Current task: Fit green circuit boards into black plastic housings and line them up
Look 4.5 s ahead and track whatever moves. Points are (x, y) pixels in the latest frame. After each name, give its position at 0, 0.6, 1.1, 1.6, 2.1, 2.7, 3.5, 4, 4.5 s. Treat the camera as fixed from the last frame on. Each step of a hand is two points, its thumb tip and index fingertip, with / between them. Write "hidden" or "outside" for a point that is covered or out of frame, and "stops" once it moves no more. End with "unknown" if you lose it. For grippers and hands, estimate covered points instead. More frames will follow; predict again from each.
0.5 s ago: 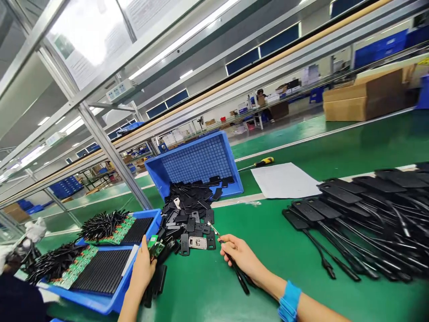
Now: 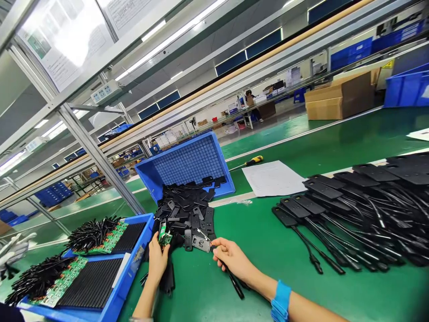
bunch of green circuit boards with cables: (164, 241) (152, 260) (149, 264) stops
green circuit board with cables: (204, 236) (203, 241) (199, 237) (203, 238) (203, 241) (205, 246) (205, 245) (216, 250) (215, 244)
black plastic housing base: hidden hidden (205, 246) (208, 244) (205, 243) (205, 246) (206, 245) (217, 250) (215, 244)
left hand: (165, 243)/(157, 233) (171, 272)/(163, 267) (192, 223)/(195, 223) (203, 240)/(205, 233) (204, 239)/(204, 230) (204, 237)/(202, 235) (203, 237)/(201, 236) (222, 255)/(223, 244) (220, 251)/(220, 236)
right hand: (211, 251)/(210, 247) (209, 255)/(208, 251) (213, 240)/(213, 243) (217, 243)/(217, 245) (216, 248)/(217, 250) (212, 255)/(222, 266) (215, 251)/(224, 268) (220, 240)/(217, 239) (213, 248)/(212, 235)

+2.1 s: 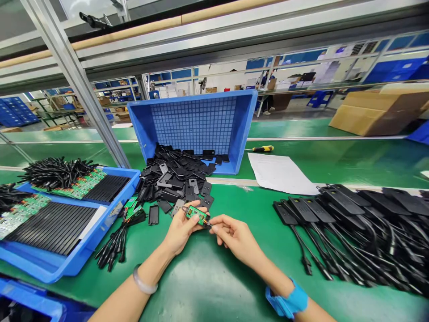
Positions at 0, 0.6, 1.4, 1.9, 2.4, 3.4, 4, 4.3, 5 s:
green circuit board with cables: (196, 215) (197, 220) (197, 219) (208, 226) (209, 221) (207, 228) (206, 230) (192, 216) (191, 211)
black plastic housing base: (198, 217) (197, 220) (197, 219) (209, 227) (210, 220) (206, 228) (204, 229) (190, 216) (188, 210)
left hand: (200, 215)/(199, 203) (199, 212)/(194, 207) (199, 213)/(194, 209) (216, 234)/(216, 222) (215, 230)/(215, 214) (216, 233)/(215, 230) (213, 235)/(215, 232) (201, 213)/(199, 216) (203, 216)/(197, 206)
right hand: (211, 227)/(209, 226) (204, 231)/(210, 242) (205, 226)/(209, 243) (216, 219)/(212, 216) (207, 225)/(205, 210) (213, 223)/(210, 225) (212, 225)/(212, 231) (232, 190)/(233, 197) (208, 213)/(203, 203)

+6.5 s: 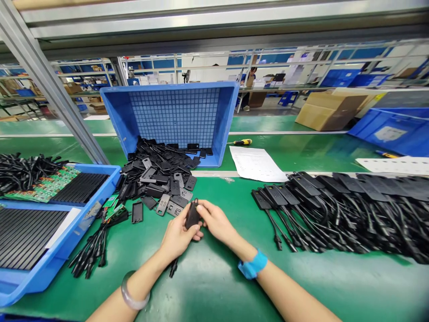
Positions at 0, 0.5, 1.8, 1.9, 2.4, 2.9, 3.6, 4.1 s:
black plastic housing base: (192, 216) hidden (248, 197) stops
black plastic housing cover: (192, 215) hidden (248, 196) stops
green circuit board with cables: hidden hidden (209, 201) (213, 194) (191, 204) (188, 206) (185, 210) (184, 212)
left hand: (201, 227)/(194, 204) (137, 209)/(140, 195) (158, 182)/(164, 172) (159, 182)/(166, 173) (179, 187)/(182, 197) (190, 211)/(191, 200) (189, 205)/(190, 202) (187, 205)/(183, 202)
right hand: (193, 208)/(190, 207) (225, 202)/(224, 191) (200, 206)/(189, 208) (207, 200)/(194, 203) (206, 209)/(199, 200) (204, 214)/(194, 208) (198, 215)/(193, 213) (192, 218)/(196, 232)

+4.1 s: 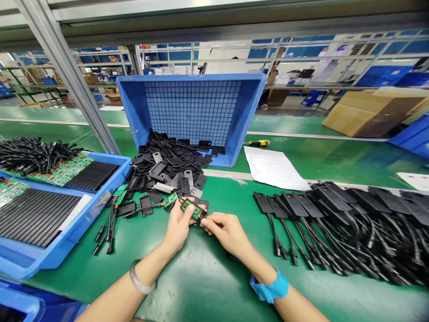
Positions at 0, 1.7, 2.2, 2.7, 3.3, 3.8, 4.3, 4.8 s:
green circuit board with cables: (193, 210) (176, 202) (185, 205) (195, 209) (199, 222) (201, 225) (201, 224) (209, 228)
black plastic housing base: (194, 210) (177, 202) (187, 206) (197, 211) (197, 221) (198, 224) (198, 222) (210, 228)
left hand: (197, 205)/(193, 201) (184, 196)/(185, 197) unknown
right hand: (201, 218)/(204, 232) (167, 256)/(163, 240) (245, 222)/(243, 209) unknown

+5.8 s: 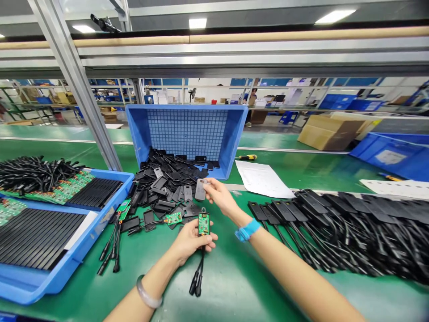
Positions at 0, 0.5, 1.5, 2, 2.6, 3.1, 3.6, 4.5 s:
black plastic housing base: (204, 224) (208, 230) (240, 206) (255, 210) (259, 211) stops
black plastic housing cover: (200, 190) (209, 228) (240, 205) (255, 210) (259, 210) stops
green circuit board with cables: hidden hidden hidden (121, 211) (194, 190) (235, 199) (228, 204) (209, 222)
left hand: (218, 237)/(212, 225) (224, 249)/(217, 234) (215, 237)/(210, 208) (125, 229)/(129, 218) (176, 219)/(177, 201) (179, 210)/(174, 202) (157, 193)/(160, 191) (215, 227)/(209, 213)
right hand: (203, 187)/(200, 185) (211, 224)/(211, 216) (241, 214)/(241, 205) (261, 209)/(255, 203) (247, 202)/(238, 197) (241, 210)/(231, 195) (237, 214)/(227, 201) (224, 229)/(214, 221)

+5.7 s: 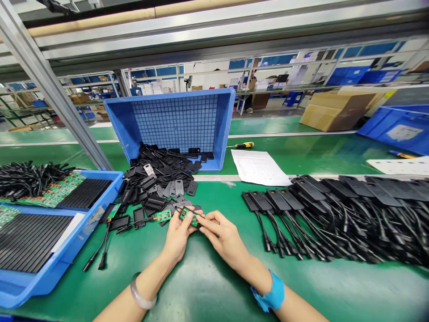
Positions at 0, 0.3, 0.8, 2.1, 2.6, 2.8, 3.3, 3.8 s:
green circuit board with cables: (190, 217) (190, 218) (192, 215) (190, 219) (188, 220) (190, 223) (194, 225) (198, 226)
black plastic housing base: (190, 217) (189, 216) (193, 213) (191, 217) (189, 218) (190, 221) (195, 223) (196, 226)
left hand: (194, 212)/(192, 209) (192, 213)/(187, 208) (194, 214)/(189, 199) (192, 213)/(187, 208) (190, 214)/(187, 212) (190, 217)/(187, 214) (201, 224)/(201, 222) (201, 232)/(206, 230)
right hand: (203, 225)/(194, 219) (198, 229)/(204, 237) (202, 223)/(208, 234) (199, 228)/(205, 239) (197, 226)/(211, 238) (199, 228)/(214, 239) (202, 222)/(199, 226) (200, 224)/(199, 226)

